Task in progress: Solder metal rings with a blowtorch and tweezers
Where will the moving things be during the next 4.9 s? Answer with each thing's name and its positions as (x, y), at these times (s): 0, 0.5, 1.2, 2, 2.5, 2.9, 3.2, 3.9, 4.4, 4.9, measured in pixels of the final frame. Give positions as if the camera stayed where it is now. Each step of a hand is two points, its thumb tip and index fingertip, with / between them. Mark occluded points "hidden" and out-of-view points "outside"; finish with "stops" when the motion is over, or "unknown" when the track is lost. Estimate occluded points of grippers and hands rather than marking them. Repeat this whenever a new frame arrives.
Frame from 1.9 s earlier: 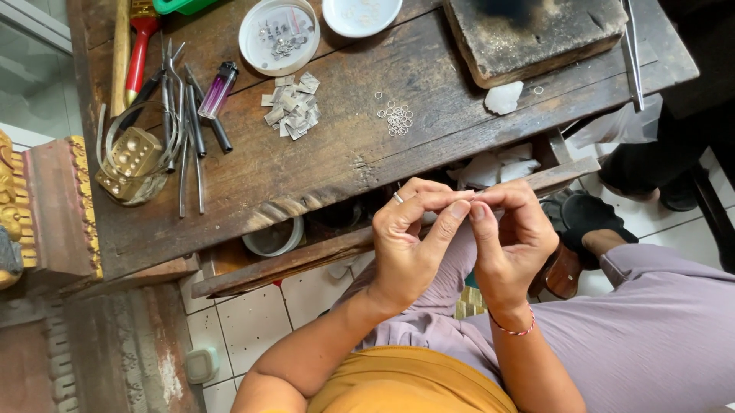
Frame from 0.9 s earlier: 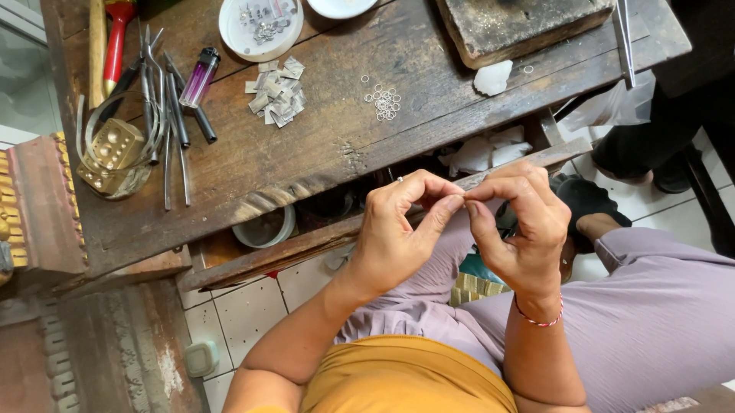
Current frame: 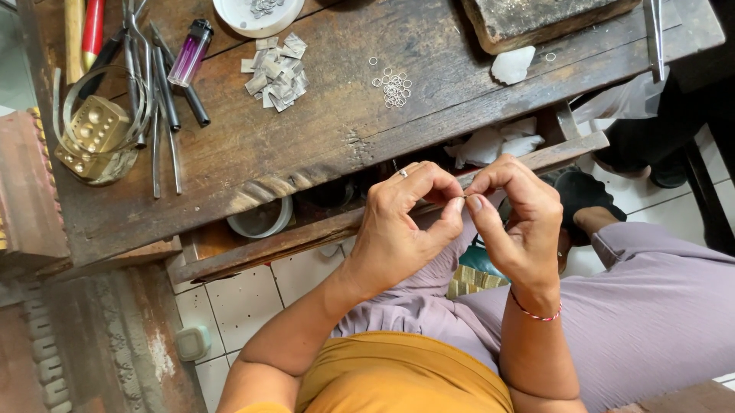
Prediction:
small silver ring: (464, 196) (452, 148) (460, 117) stops
left hand: (456, 200)/(454, 203) (449, 150)/(439, 151) (449, 118)/(445, 119) (449, 119)/(444, 121) (449, 119)/(446, 119) (450, 116)/(449, 120) (451, 117)/(453, 123) (450, 116)/(451, 123) (449, 118)/(448, 122) (451, 118)/(449, 116)
right hand: (473, 190)/(474, 199) (465, 138)/(467, 144) (471, 117)/(474, 122) (474, 121)/(475, 127) (470, 118)/(474, 128) (475, 118)/(479, 122) stops

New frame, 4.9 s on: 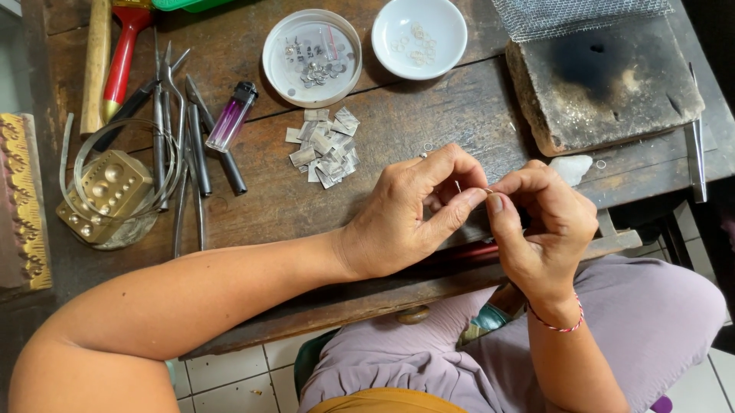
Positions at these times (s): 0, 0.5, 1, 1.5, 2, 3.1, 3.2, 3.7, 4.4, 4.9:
small silver ring: (488, 190) hidden hidden hidden hidden (494, 211) (494, 211) (500, 224) stops
left hand: (479, 194)/(477, 192) (484, 228)/(469, 200) (485, 239)/(480, 208) (494, 212)/(472, 221) (490, 231)/(485, 205) (482, 238)/(470, 206) (483, 239)/(473, 206) (477, 223)/(478, 209) (488, 227)/(492, 217) (483, 219)/(484, 220)
right hand: (498, 190)/(500, 197) (503, 210)/(507, 212) (521, 215)/(504, 216) (521, 219)/(496, 216) (520, 214)/(498, 209) (522, 214)/(506, 208) (522, 216)/(507, 207) (505, 220)/(509, 223) stops

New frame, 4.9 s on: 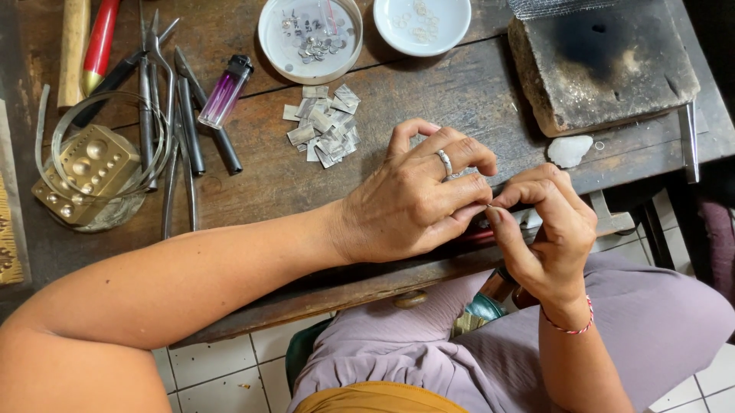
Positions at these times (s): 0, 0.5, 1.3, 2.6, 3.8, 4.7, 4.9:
left hand: (477, 201)/(478, 202) (478, 192)/(475, 200) (480, 193)/(478, 195) (479, 194)/(476, 198) (481, 194)/(478, 199) (474, 196)/(482, 191) (456, 193)/(483, 181)
right hand: (497, 200)/(503, 205) (494, 199)/(501, 207) (497, 198)/(502, 204) (496, 196)/(499, 206) (497, 197)/(501, 204) (498, 197)/(504, 202) (511, 193)/(511, 196)

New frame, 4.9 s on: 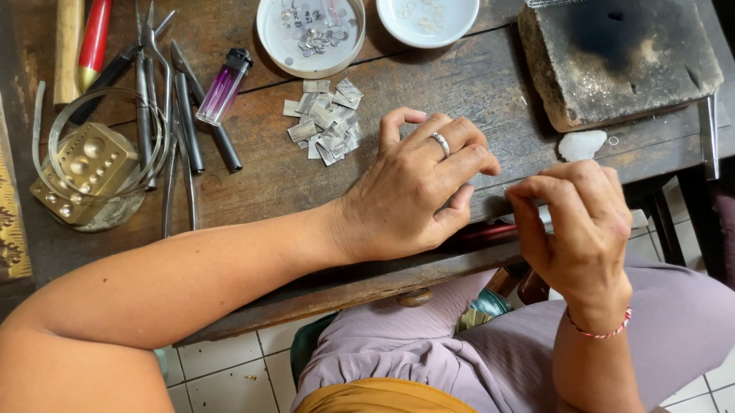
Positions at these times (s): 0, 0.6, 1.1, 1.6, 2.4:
small silver ring: (613, 141) (613, 141) (613, 141) (613, 141) (604, 174)
left hand: (463, 188)/(492, 175) (492, 231)/(491, 189) (447, 342)/(436, 316) (448, 344)/(439, 322) (447, 314)/(435, 309)
right hand: (520, 187)/(520, 190) (535, 199)/(534, 205) (685, 163)/(684, 160) (665, 176)/(652, 166) (610, 185)/(619, 166)

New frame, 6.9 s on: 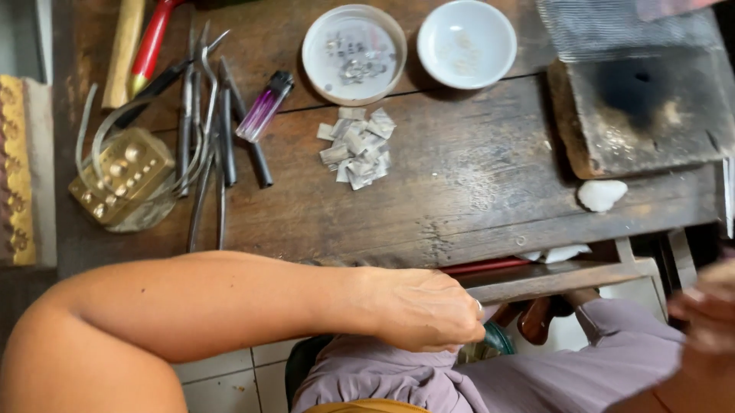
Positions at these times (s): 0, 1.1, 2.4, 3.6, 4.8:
small silver ring: hidden (638, 223) hidden (542, 188) hidden
left hand: (452, 330)/(446, 332) (458, 353)/(449, 337) (458, 338)/(447, 337) (453, 338)/(442, 335) (446, 347)/(439, 336)
right hand: (711, 271)/(688, 273) (649, 239)/(644, 227) (601, 203)/(595, 206) (576, 224)/(554, 194) unknown

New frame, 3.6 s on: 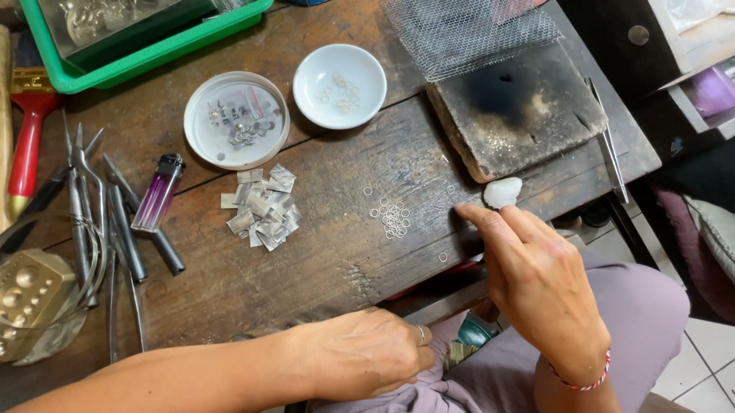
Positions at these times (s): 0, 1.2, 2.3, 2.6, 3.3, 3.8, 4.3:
small silver ring: (450, 205) hidden (465, 201) stops
steel tweezers: (608, 142) hidden (703, 183) (734, 199) (731, 190) (707, 197) (698, 204)
left hand: (415, 367)/(406, 366) (413, 378)/(405, 367) (419, 393)/(399, 383) (419, 393)/(398, 383) (409, 383)/(400, 371) (409, 383)/(399, 371) (421, 384)/(412, 375)

